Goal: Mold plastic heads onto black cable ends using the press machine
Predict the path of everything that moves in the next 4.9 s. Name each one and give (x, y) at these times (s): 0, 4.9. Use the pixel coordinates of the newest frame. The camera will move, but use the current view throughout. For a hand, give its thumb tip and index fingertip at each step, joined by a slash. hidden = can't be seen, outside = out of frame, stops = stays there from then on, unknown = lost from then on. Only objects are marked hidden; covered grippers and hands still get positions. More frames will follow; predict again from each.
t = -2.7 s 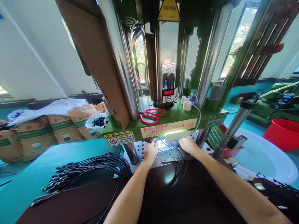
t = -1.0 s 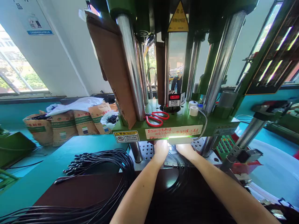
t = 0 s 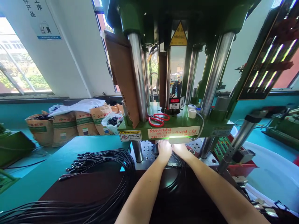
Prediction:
right hand: (172, 141)/(169, 143) outside

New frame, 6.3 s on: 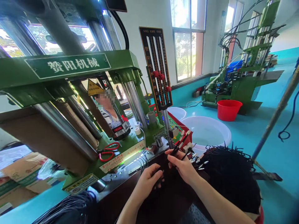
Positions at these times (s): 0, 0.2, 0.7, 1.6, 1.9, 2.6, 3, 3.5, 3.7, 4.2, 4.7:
second bunch of black cables: (167, 161) (167, 157) (172, 158) (176, 160) (183, 179) (183, 205) (174, 199) (162, 215) (168, 218) (177, 215) (177, 219)
metal jig bar: hidden hidden hidden hidden hidden hidden hidden (159, 166) (166, 169) (171, 167) (168, 167)
left hand: (164, 170)/(163, 174) (167, 163)/(166, 166) (168, 165)/(166, 168) (172, 168)/(170, 171) (184, 195)/(184, 190) (180, 183)/(186, 189) (168, 176)/(172, 182) (154, 185)/(156, 192) (166, 181)/(165, 189) (179, 181)/(179, 183) (173, 178)/(173, 184)
right hand: (169, 156)/(167, 153) (170, 155)/(169, 151) (185, 145)/(186, 146) (187, 145)/(185, 145) (180, 155)/(176, 162) (164, 178)/(156, 183) (157, 169)/(151, 172) (167, 167)/(163, 167) (177, 177)/(171, 170) (178, 170)/(173, 167) (176, 174)/(171, 169)

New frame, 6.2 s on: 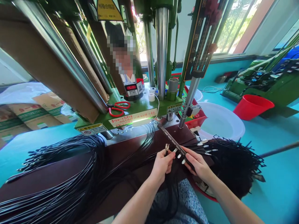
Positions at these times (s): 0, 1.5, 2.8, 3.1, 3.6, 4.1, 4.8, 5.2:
second bunch of black cables: (173, 179) (163, 179) (159, 180) (157, 183) (154, 182) (161, 185) (152, 166) (152, 166)
metal jig bar: (176, 144) (165, 150) (162, 152) (159, 156) (154, 156) (158, 161) (147, 147) (147, 147)
left hand: (177, 151)/(172, 157) (169, 147)/(167, 157) (150, 146)/(152, 155) (156, 150)/(152, 156) (157, 154)/(153, 158) (158, 167)/(158, 161) (135, 142)/(136, 143) (138, 135)/(139, 138)
right hand: (185, 154)/(178, 147) (181, 158)/(175, 149) (183, 158)/(175, 151) (182, 160)/(173, 154) (180, 164)/(172, 156) (185, 160)/(175, 152) (168, 133)/(166, 134) (168, 132)/(167, 134)

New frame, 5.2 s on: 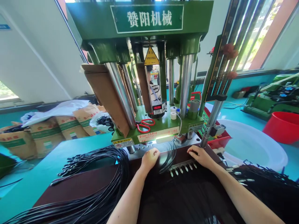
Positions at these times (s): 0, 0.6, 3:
first bunch of black cables: (169, 159) (169, 159) (155, 153)
right hand: (190, 152)/(188, 153) (191, 152)/(188, 153) (169, 143)/(166, 147)

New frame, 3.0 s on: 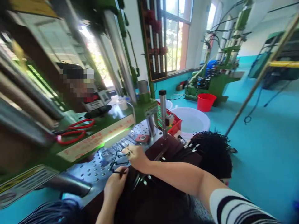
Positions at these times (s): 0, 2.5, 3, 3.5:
first bunch of black cables: (119, 172) outside hidden hidden
metal jig bar: hidden (130, 148) (142, 156) (143, 158)
left hand: (128, 169)/(129, 170) outside unknown
right hand: (131, 152)/(130, 158) (145, 130)/(146, 132) (160, 146)/(157, 145) (167, 152)/(160, 156)

